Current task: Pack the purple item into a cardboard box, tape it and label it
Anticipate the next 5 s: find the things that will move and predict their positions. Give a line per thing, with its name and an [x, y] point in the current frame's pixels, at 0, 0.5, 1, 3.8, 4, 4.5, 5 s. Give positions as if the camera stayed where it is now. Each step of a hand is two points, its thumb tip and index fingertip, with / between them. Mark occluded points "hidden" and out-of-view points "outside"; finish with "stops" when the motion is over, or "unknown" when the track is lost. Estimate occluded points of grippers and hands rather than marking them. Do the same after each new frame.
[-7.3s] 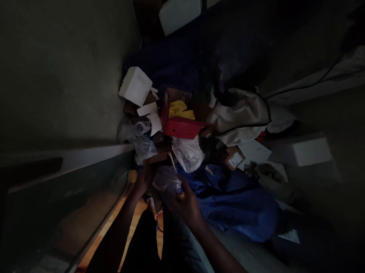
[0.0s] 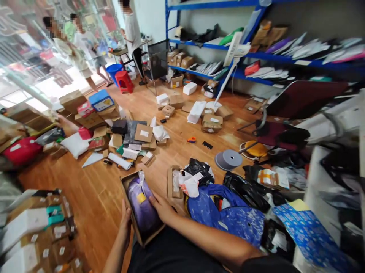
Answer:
purple item in clear plastic bag: [143, 205] [158, 130] [217, 117] [189, 151] [202, 151] [232, 155] [238, 154]
plain brown cardboard box: [143, 209] [156, 131] [210, 117] [193, 154] [212, 153] [237, 156] [237, 155]
right hand: [149, 195]/[144, 185] [165, 126]/[164, 126] [224, 119]/[217, 120] [190, 149]/[188, 149] [204, 148]/[200, 148] [234, 152]/[228, 153] [239, 152]/[234, 150]

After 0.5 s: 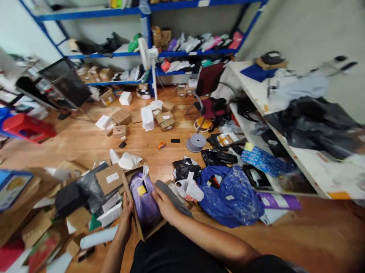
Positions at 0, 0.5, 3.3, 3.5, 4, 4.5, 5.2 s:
purple item in clear plastic bag: [144, 199] [188, 133] [171, 165] [184, 160] [203, 145] [207, 142] [206, 147]
plain brown cardboard box: [144, 205] [180, 135] [176, 165] [193, 157] [207, 144] stops
right hand: [151, 191]/[146, 182] [196, 133]/[187, 134] [171, 163]/[169, 163] [184, 157]/[180, 158] [203, 143]/[199, 146] [205, 140]/[203, 142] [208, 147]/[206, 151]

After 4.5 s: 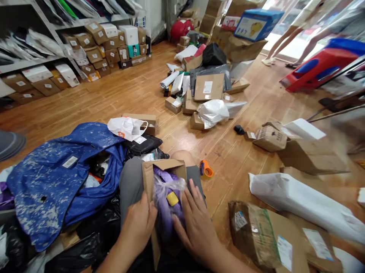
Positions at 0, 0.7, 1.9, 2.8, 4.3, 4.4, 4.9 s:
purple item in clear plastic bag: [168, 203] [159, 191] [157, 202] [163, 209] [158, 206] [155, 202] [159, 191]
left hand: [151, 201]/[153, 194] [147, 203]/[148, 191] [163, 172]/[160, 173] [164, 187]/[163, 175] [157, 190]/[166, 182] [156, 188]/[161, 182] [158, 194]/[164, 158]
right hand: [175, 214]/[180, 188] [155, 196]/[154, 176] [150, 193]/[153, 177] [157, 189]/[162, 181] [157, 222]/[158, 199] [153, 215]/[154, 195] [154, 207]/[155, 192]

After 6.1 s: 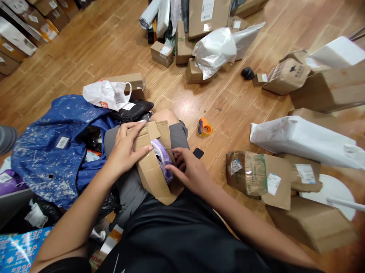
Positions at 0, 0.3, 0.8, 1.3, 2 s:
purple item in clear plastic bag: [162, 159] [162, 159] [163, 164] [155, 164] [150, 169]
plain brown cardboard box: [157, 162] [157, 161] [154, 159] [151, 165] [148, 169]
left hand: [152, 146]/[147, 121] [152, 147]/[147, 124] [170, 175]/[165, 150] [163, 190]/[164, 165] [151, 203]/[161, 174]
right hand: [169, 165]/[173, 152] [167, 165]/[177, 168] [171, 161]/[175, 163] [165, 164]/[178, 167] [161, 174]/[169, 174]

